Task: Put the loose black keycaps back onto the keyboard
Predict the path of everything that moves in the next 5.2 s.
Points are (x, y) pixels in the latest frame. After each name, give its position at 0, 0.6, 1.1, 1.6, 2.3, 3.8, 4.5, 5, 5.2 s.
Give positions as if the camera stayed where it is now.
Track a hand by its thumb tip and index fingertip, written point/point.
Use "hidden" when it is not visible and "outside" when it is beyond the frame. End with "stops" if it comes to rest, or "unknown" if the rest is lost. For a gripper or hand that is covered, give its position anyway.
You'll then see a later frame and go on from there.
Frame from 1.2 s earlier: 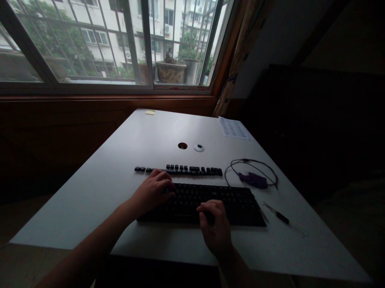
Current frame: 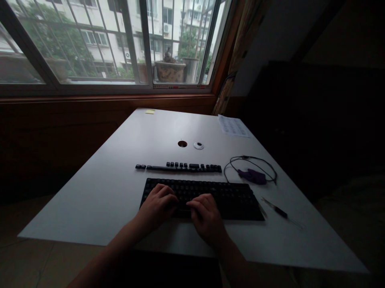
purple cloth: (253, 176) (253, 176) (253, 176) (249, 175) (254, 182) (186, 200) (184, 206) (183, 209) (182, 209)
left hand: (174, 205)/(178, 203) (175, 204)/(177, 199) (173, 204)/(174, 198) (170, 205)/(167, 198) (173, 199)/(169, 194) (184, 205)/(183, 203) (181, 204)/(180, 200) stops
right hand: (194, 209)/(187, 206) (190, 214)/(182, 201) (198, 211)/(191, 201) (254, 178)/(250, 173) (262, 174)/(264, 172) (193, 210)/(189, 206) (188, 203)/(186, 198) (186, 203)/(186, 205) (184, 204)/(183, 202)

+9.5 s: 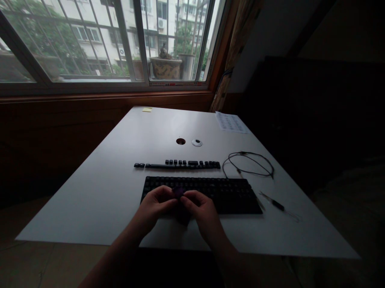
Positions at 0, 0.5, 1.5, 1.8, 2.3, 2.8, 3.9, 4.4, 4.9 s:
purple cloth: (180, 205) (182, 205) (238, 181) (243, 177) (239, 179) stops
left hand: (178, 201)/(173, 197) (176, 200)/(172, 198) (172, 197)/(169, 197) (172, 195)/(170, 193) (175, 199)/(172, 196) (168, 195)/(167, 195) (147, 196)/(149, 191) stops
right hand: (182, 198)/(181, 199) (183, 196)/(183, 197) (257, 171)/(258, 170) (257, 165)/(260, 161) (184, 203)/(180, 193) (184, 200)/(182, 195) (181, 204)/(179, 199) (180, 204)/(178, 200) (181, 211)/(179, 198)

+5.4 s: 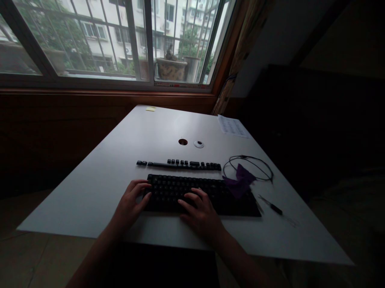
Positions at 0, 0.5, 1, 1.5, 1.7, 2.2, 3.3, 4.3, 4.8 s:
left hand: (149, 194)/(151, 188) (149, 193)/(151, 189) (150, 174)/(152, 173) (167, 160)/(168, 158) (170, 162)/(169, 159) (169, 161)/(168, 160) (181, 204)/(184, 199) stops
right hand: (184, 214)/(180, 201) (189, 215)/(182, 203) (186, 218)/(180, 204) (188, 215)/(183, 204) (187, 215)/(183, 203) (191, 216)/(187, 209) (211, 201)/(207, 198) (199, 210)/(192, 208) (193, 207)/(186, 199)

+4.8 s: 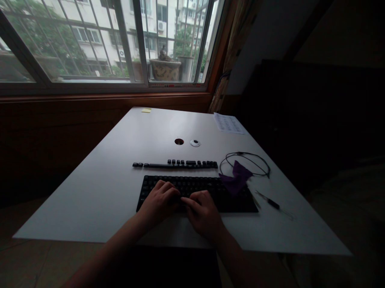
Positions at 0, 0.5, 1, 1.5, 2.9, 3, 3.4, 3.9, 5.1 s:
purple cloth: (237, 178) (237, 178) (237, 178) (237, 178) (237, 178) (237, 178) (237, 178) (238, 178) (243, 165)
left hand: (177, 203)/(179, 197) (144, 198)/(146, 187) (146, 207)/(149, 190) (146, 209)/(149, 190) (148, 209)/(148, 190) (148, 207)/(147, 189) (146, 203)/(144, 185) (141, 200)/(144, 187) (141, 200)/(145, 188)
right hand: (189, 206)/(182, 198) (185, 209)/(181, 200) (183, 209)/(180, 200) (185, 211)/(181, 201) (193, 211)/(185, 204) (195, 211)/(185, 204) (195, 211)/(184, 202) (210, 198)/(207, 193) (242, 147)/(243, 144)

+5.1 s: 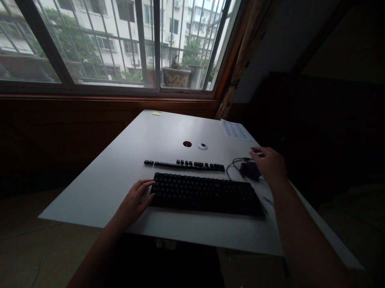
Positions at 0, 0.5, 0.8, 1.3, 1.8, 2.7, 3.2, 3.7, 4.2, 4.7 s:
black keycap: (178, 161) (178, 161) (178, 161) (177, 158) (194, 176) (196, 197) (195, 198) (197, 198) (199, 197) (194, 199)
left hand: (153, 194)/(157, 184) (154, 196)/(157, 185) (154, 196)/(157, 185) (154, 196)/(157, 185) (154, 197)/(157, 185) (154, 196)/(157, 186) (155, 197)/(158, 186) (154, 197)/(157, 186) (164, 199)/(167, 195) (191, 201)/(191, 198)
right hand: (251, 152)/(251, 149) (182, 159)/(181, 157) (179, 161)/(178, 159) (178, 160)/(176, 158) (195, 179)/(193, 176) (197, 200)/(195, 196) (198, 201)/(193, 198) (199, 201)/(196, 202) (199, 201)/(205, 195) (195, 203)/(199, 203)

